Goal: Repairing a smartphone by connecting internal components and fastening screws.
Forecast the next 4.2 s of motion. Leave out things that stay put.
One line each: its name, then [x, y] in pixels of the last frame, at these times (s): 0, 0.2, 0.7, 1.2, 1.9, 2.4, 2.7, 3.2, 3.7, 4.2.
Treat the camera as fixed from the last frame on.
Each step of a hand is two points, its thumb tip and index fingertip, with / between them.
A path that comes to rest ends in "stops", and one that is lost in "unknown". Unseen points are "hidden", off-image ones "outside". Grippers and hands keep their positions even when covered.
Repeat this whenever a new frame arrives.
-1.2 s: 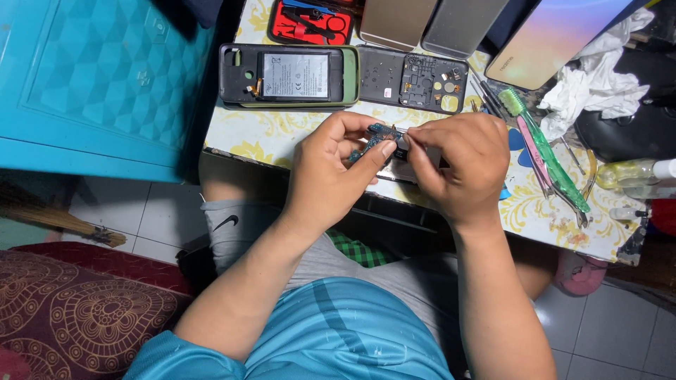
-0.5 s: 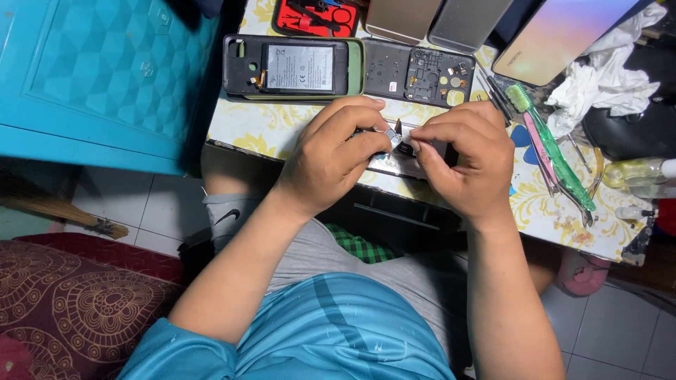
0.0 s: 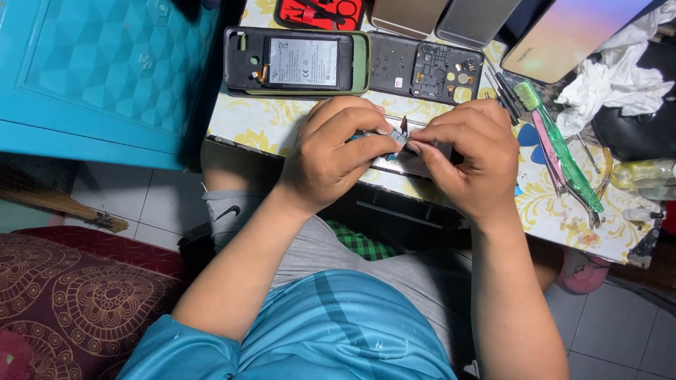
left hand: [388, 140]/[397, 145] [389, 137]/[398, 144] [392, 133]/[399, 141] [390, 131]/[397, 139] [391, 132]/[398, 135] [392, 130]/[399, 139] [392, 129]/[399, 139] [386, 122]/[396, 131] [389, 128]/[399, 136] [391, 129]/[399, 136]

